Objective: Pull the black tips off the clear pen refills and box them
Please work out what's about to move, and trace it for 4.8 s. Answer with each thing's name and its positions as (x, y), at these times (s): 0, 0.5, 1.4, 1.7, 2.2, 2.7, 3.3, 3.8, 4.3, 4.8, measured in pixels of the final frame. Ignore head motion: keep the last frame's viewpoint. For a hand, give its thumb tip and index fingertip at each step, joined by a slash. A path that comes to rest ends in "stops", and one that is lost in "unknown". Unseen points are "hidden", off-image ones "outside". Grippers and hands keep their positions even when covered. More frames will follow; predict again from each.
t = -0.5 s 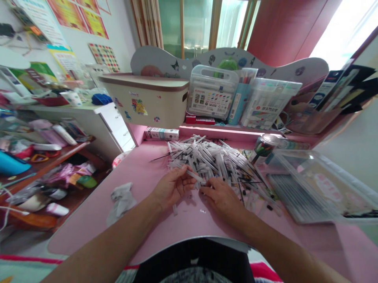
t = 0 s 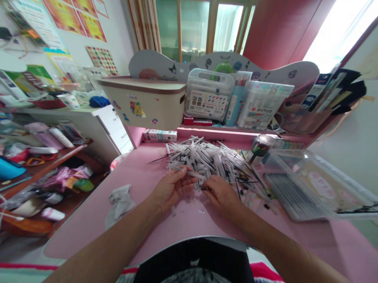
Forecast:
clear pen barrel: (188, 172) (190, 173) (191, 176) (191, 176) (191, 176) (192, 176) (193, 178) (191, 177) (177, 171) (186, 176)
left hand: (187, 170)/(189, 170) (190, 172)/(191, 171) (196, 177)/(197, 175) (196, 176)/(196, 173) (197, 177)/(197, 174) (197, 177)/(198, 175) (198, 179)/(199, 177) (197, 178)/(198, 177) (183, 165)/(184, 165) (189, 171)/(195, 174)
right hand: (205, 191)/(203, 194) (210, 182)/(213, 180) (215, 177)/(214, 188) (215, 183)/(213, 179) (216, 181)/(213, 183) (216, 180)/(214, 185) (215, 180)/(214, 190) (213, 182)/(214, 188) (206, 189)/(201, 188) (209, 187)/(202, 186)

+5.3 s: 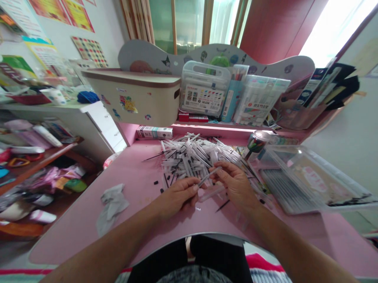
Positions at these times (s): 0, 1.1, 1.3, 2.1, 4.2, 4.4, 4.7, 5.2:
left hand: (204, 187)/(205, 190) (199, 190)/(210, 186) (200, 189)/(209, 187) (198, 183)/(198, 181) (192, 179)/(193, 174) stops
right hand: (216, 170)/(214, 165) (210, 178)/(206, 182) (210, 179)/(206, 182) (206, 190)/(203, 191) unknown

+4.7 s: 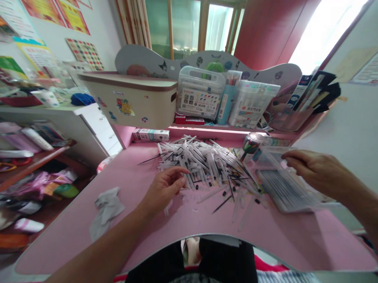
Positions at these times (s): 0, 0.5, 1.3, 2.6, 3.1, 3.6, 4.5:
clear pen barrel: (211, 195) (211, 195) (211, 195) (209, 192) (209, 183) (209, 181) (203, 175)
thin black pen refill: (230, 187) (230, 187) (230, 187) (236, 171) (240, 167) (237, 168) hidden
left hand: (189, 180)/(189, 175) (189, 180)/(189, 176) (190, 181)/(191, 178) (193, 200)/(195, 200) (191, 194)/(194, 193) (191, 193)/(194, 193) (191, 189)/(193, 191)
right hand: (288, 160)/(282, 160) (244, 181)/(239, 184) (236, 179)/(234, 182) (238, 166)/(244, 154) (245, 162)/(255, 156) (243, 162)/(252, 157) (229, 192)/(228, 193)

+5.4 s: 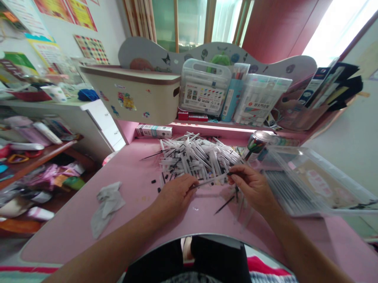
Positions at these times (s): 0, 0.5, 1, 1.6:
right hand: (231, 176)/(228, 172) (230, 178)/(225, 176) (230, 176)/(228, 184) (229, 180)/(226, 179)

